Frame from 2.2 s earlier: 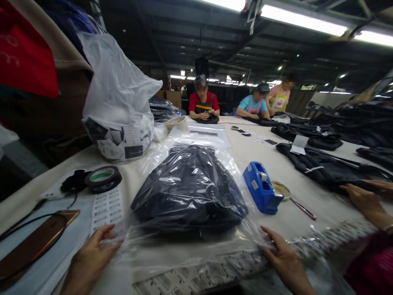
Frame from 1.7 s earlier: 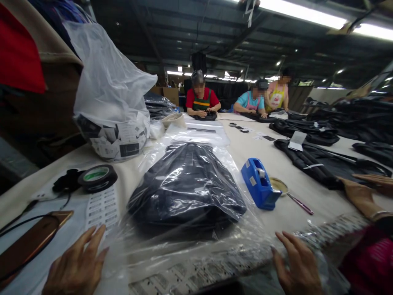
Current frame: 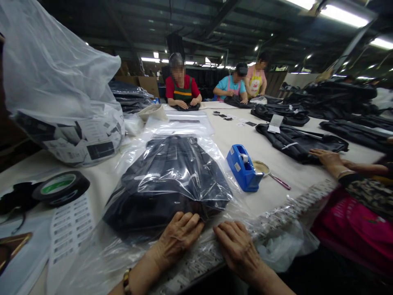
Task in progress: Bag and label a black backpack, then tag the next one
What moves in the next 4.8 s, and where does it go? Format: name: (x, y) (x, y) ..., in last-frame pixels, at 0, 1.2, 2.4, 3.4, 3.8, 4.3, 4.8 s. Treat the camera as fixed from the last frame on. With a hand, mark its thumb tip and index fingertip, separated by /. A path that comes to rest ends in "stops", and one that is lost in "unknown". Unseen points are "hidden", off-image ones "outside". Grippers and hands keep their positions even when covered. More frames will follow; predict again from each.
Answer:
left hand: (197, 230)/(204, 225) (195, 232)/(201, 229) (195, 230)/(204, 224) (194, 230)/(206, 225) (191, 230)/(199, 224) (193, 225)/(194, 231) (187, 221)/(185, 229)
right hand: (224, 241)/(213, 232) (235, 231)/(228, 225) (234, 264)/(213, 242) (221, 242)/(215, 235) (215, 225)/(211, 228) (216, 217)/(216, 220) (228, 207)/(229, 210)

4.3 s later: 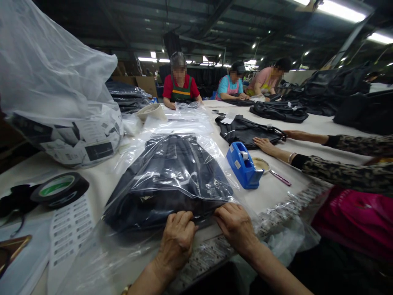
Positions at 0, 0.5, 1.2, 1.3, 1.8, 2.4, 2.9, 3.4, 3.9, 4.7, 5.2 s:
strip of clear tape: hidden hidden hidden hidden hidden hidden (260, 179) (238, 196) (202, 203) (201, 205) (204, 202)
left hand: (194, 223)/(195, 229) (188, 219)/(185, 227) (197, 237)/(205, 225) (198, 238)/(209, 225) (190, 229)/(203, 219) (190, 232)/(203, 220) (189, 232)/(203, 219) (191, 232)/(204, 220) (190, 232)/(202, 220) (193, 230)/(201, 222) (191, 230)/(200, 223)
right hand: (217, 215)/(217, 217) (228, 205)/(229, 207) (231, 198)/(233, 195) (231, 197)/(233, 196) (244, 193)/(242, 190) (252, 159)/(252, 163) (261, 180)/(259, 184) (250, 202)/(250, 205) (209, 206)/(209, 216) (204, 203)/(210, 211) (213, 205)/(210, 212)

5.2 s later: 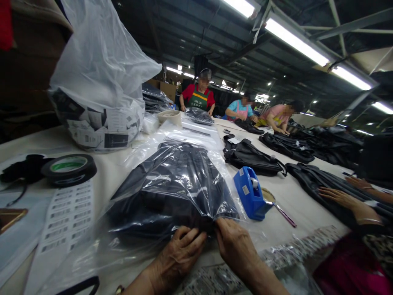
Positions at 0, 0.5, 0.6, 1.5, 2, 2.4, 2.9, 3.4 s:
left hand: (198, 251)/(206, 244) (197, 251)/(207, 241) (196, 251)/(207, 241) (104, 262)/(114, 257) (106, 231)/(102, 239) (117, 231)/(119, 227) (117, 239)/(109, 243) (124, 255)/(117, 252)
right hand: (222, 228)/(218, 235) (222, 216)/(228, 221) (224, 216)/(229, 221) (212, 243)/(212, 231) (212, 241)/(213, 231) (218, 224)/(218, 219) (219, 221)/(218, 217) (219, 221)/(218, 217)

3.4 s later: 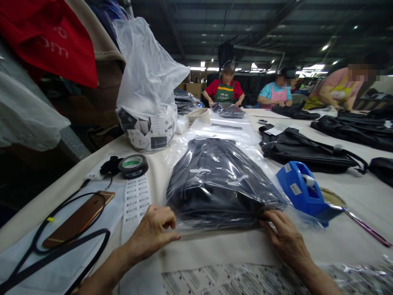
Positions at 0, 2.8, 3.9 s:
black backpack in a clear plastic bag: (217, 184) (206, 185) (207, 185)
left hand: (176, 235)/(171, 232) (171, 209)/(168, 219) (168, 209)/(167, 219)
right hand: (263, 220)/(261, 217) (214, 229)/(217, 237) (190, 205)/(189, 208)

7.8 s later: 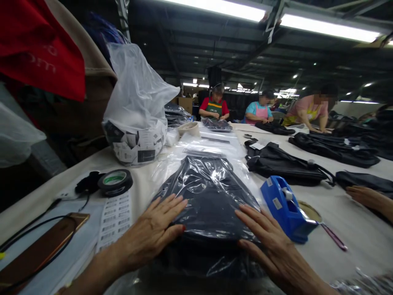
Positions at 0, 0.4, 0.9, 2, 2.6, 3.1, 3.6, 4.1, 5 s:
black backpack in a clear plastic bag: (206, 210) (205, 215) (207, 194) stops
small white barcode sticker: hidden hidden hidden hidden (111, 236) (104, 222) (139, 251) (182, 173) (207, 171)
left hand: (180, 232)/(186, 206) (188, 248)/(197, 225) (182, 232)/(188, 224) (103, 265)/(120, 242) (100, 258)/(112, 233) (95, 260)/(113, 238) (137, 232)/(140, 247) (185, 166)/(182, 174) (209, 170)/(207, 171)
right hand: (241, 242)/(234, 214) (225, 246)/(224, 222) (194, 230)/(192, 209) (119, 243)/(109, 237) (115, 232)/(110, 240) (108, 228)/(109, 219) (142, 254)/(146, 252) (199, 196)/(193, 186) (198, 204)/(191, 189)

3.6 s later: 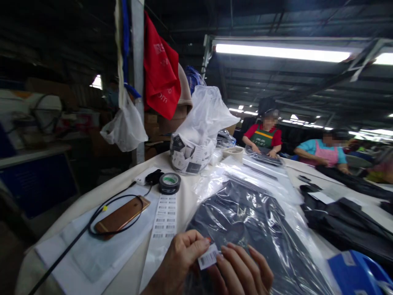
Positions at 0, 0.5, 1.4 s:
small white barcode sticker: (208, 256) (240, 199) (252, 204)
left hand: (210, 238)/(205, 253) (245, 194)/(238, 199) (254, 203)/(252, 204)
right hand: (213, 261)/(215, 261) (250, 230)/(243, 216) (239, 237)/(233, 216)

